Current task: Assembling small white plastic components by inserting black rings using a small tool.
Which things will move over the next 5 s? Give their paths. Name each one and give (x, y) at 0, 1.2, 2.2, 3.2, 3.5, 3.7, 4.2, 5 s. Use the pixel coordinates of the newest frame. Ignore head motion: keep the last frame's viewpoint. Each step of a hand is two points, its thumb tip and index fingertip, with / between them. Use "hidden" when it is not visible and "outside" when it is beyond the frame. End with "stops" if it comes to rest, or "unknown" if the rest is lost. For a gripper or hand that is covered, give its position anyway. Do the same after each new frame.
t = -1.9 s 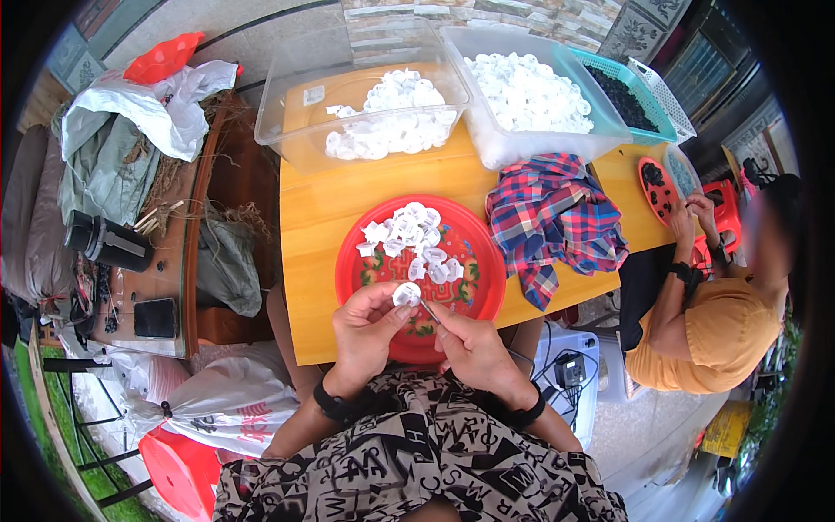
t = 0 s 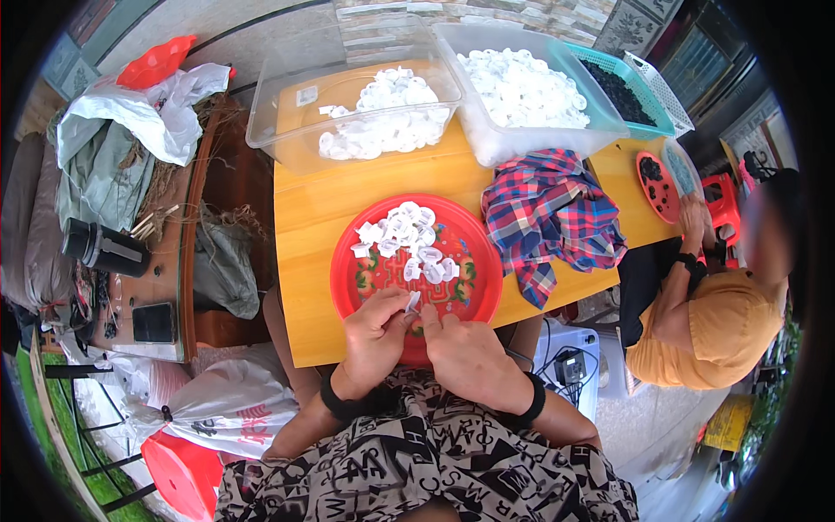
right hand: (445, 345)/(433, 305) (450, 340)/(437, 308) (452, 346)/(442, 313) (451, 347)/(440, 313) (463, 350)/(445, 315) (455, 349)/(438, 315) stops

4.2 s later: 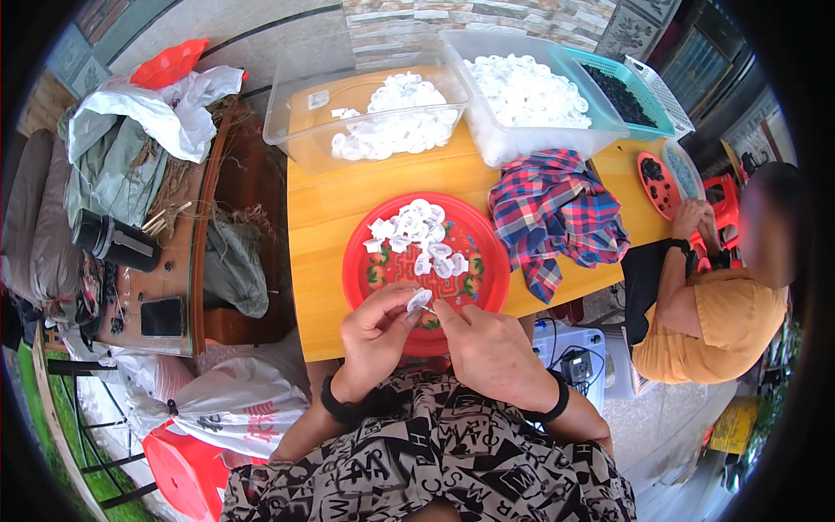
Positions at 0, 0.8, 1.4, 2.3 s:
small thin metal tool: (431, 311) (436, 302) (439, 296) (458, 253)
right hand: (461, 342)/(445, 304) (460, 339)/(447, 307) (440, 313)/(443, 309) (465, 266)/(474, 261)

